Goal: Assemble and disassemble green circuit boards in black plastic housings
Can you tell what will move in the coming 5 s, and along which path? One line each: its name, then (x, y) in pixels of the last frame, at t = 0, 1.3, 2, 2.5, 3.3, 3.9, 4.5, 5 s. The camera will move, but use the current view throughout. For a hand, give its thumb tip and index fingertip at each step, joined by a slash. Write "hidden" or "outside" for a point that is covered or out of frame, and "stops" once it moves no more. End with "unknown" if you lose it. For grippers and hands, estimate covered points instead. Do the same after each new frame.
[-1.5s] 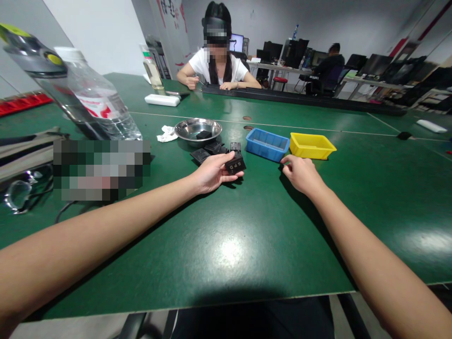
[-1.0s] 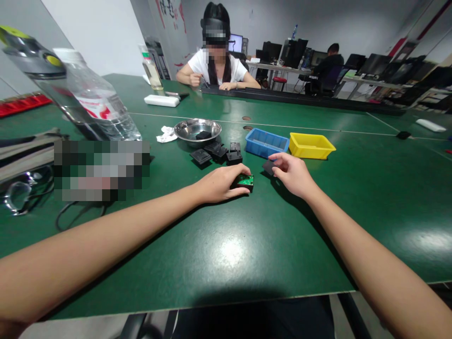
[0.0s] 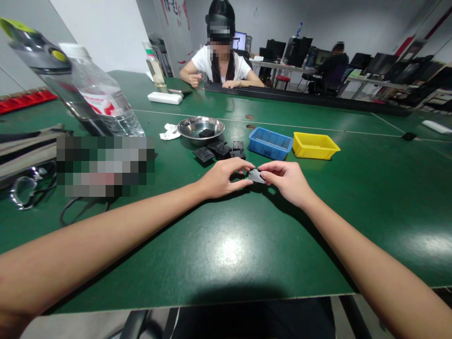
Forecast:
black plastic housing: (254, 180) (254, 179) (259, 163) (251, 159) stops
steel bowl: (201, 129) (201, 129) (201, 129) (203, 129) (198, 118) (260, 155) (191, 122) (197, 125)
black plastic housing: (206, 133) (206, 133) (206, 133) (206, 133) (206, 125) (260, 170) (260, 173) (252, 172)
left hand: (253, 183)/(254, 171) (252, 186)/(250, 176) (245, 178)/(235, 184) (189, 142)/(194, 132) (187, 147)/(192, 143) (229, 172)/(236, 172) (184, 141)/(186, 141) (203, 153)/(202, 152)
right hand: (259, 176)/(256, 172) (262, 180)/(262, 185) (265, 173)/(266, 164) (269, 177)/(266, 177) (267, 171)/(266, 170) (252, 183)/(253, 162) (255, 188)/(256, 178) (269, 176)/(270, 160)

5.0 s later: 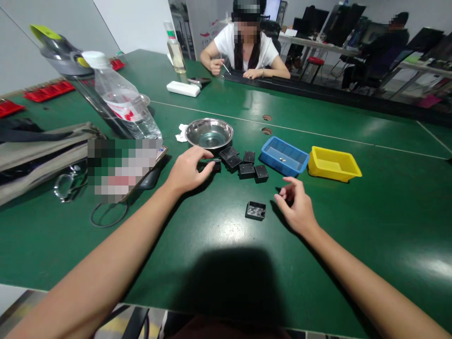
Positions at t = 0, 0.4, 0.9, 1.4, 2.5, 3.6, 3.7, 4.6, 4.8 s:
blue plastic bin: (284, 157) (283, 157) (293, 153) (264, 175) (291, 159) hidden hidden (287, 142) (287, 142)
yellow plastic bin: (333, 165) (333, 165) (333, 165) (333, 165) (333, 165) (289, 162) (285, 164) (274, 168) (278, 166)
green circuit board: hidden hidden hidden (261, 179) (240, 195) hidden hidden hidden hidden
flat black housing lid: hidden hidden hidden hidden hidden (277, 178) (273, 179) (265, 186) (266, 184)
left hand: (213, 164)/(213, 160) (221, 173)/(221, 171) (223, 174)/(221, 168) (258, 197)/(267, 184) (238, 203)/(245, 190) (257, 206)/(264, 198) (260, 205)/(263, 199) (263, 196)/(266, 193) (256, 198)/(267, 191)
right hand: (276, 196)/(280, 179) (290, 175)/(293, 168) (296, 177)/(301, 178) (276, 201)/(276, 200) (298, 180)/(299, 169) (276, 196)/(278, 193) (273, 197)/(273, 197) (266, 202)/(263, 202) (268, 199)/(267, 198)

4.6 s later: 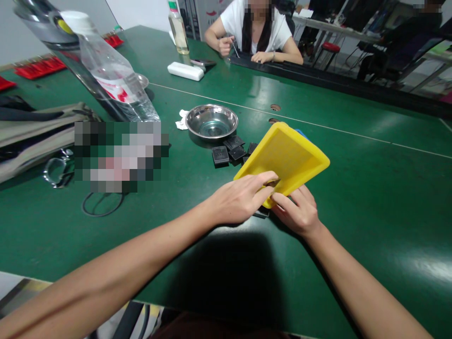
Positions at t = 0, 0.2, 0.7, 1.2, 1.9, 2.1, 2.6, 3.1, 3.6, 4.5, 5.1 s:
black plastic housing: (261, 213) (261, 213) (261, 213) (261, 213) (261, 213) (261, 213) (261, 213) (261, 213) (271, 228) (279, 214) (273, 233)
blue plastic bin: (301, 133) (301, 133) (301, 133) (299, 152) (282, 140) stops
yellow plastic bin: (282, 163) (287, 160) (366, 160) (348, 165) stops
green circuit board: hidden hidden (250, 199) (250, 199) (250, 199) (250, 199) (250, 199) (258, 200) (256, 200) (256, 187) (269, 194)
flat black housing lid: (272, 182) (273, 180) (249, 177) (251, 179) (257, 185) (260, 187) (270, 187) (281, 192) (282, 189) hidden hidden
left hand: (269, 193)/(272, 189) (261, 195)/(274, 188) (247, 178)/(247, 180) (248, 179)/(251, 177) (257, 182)/(256, 180) (259, 180)/(257, 181) (271, 183)/(265, 191) (259, 224)/(270, 200) (264, 217)/(269, 196) (259, 195)/(264, 181) (263, 194)/(276, 189)
right hand: (271, 199)/(268, 199) (274, 196)/(272, 195) (339, 166)/(352, 168) (310, 171)/(316, 162) (296, 161)/(298, 154) (278, 184)/(276, 178) (273, 193)/(271, 193) (286, 185)/(290, 197) (288, 184)/(299, 199) (271, 203)/(270, 192) (267, 217)/(263, 203)

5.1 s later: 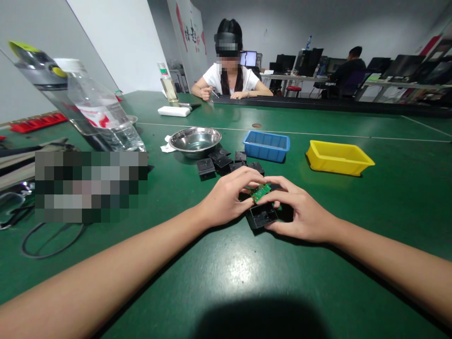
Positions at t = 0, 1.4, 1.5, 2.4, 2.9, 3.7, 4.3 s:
black plastic housing: (262, 216) (248, 188) (245, 182) (257, 198) (261, 201) (266, 194) (262, 202)
green circuit board: (261, 193) (273, 184) (274, 185) (279, 184) (271, 183) stops
left hand: (257, 198)/(268, 187) (256, 188)/(250, 184) (260, 187)/(252, 182) (256, 210)/(254, 197) (265, 213)/(264, 194) (265, 209)/(274, 179) (264, 214)/(275, 188)
right hand: (266, 226)/(258, 208) (276, 193)/(278, 195) (275, 192)/(283, 198) (275, 193)/(273, 183) (271, 211)/(269, 199) (270, 209)/(279, 198) (269, 211)/(275, 187)

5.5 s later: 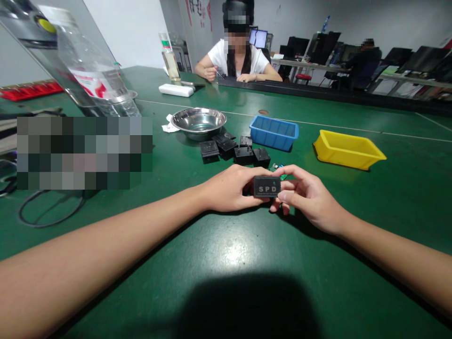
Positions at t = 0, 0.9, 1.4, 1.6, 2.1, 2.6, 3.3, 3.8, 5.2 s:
right hand: (274, 197)/(273, 179) (273, 196)/(273, 179) (274, 197)/(273, 179) (275, 197)/(273, 178) (276, 197)/(274, 178) (277, 199)/(274, 178) (277, 187)/(273, 180) stops

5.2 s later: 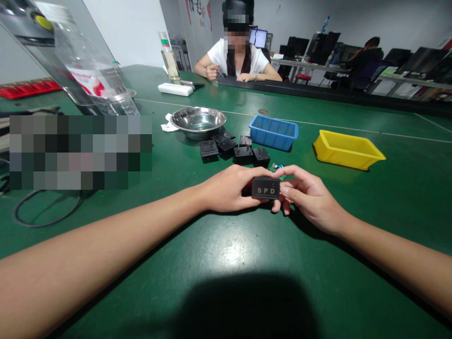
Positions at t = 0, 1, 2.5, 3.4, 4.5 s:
right hand: (275, 188)/(272, 179) (278, 188)/(274, 186) (279, 188)/(270, 182) (279, 189)/(269, 183) (273, 201)/(275, 192)

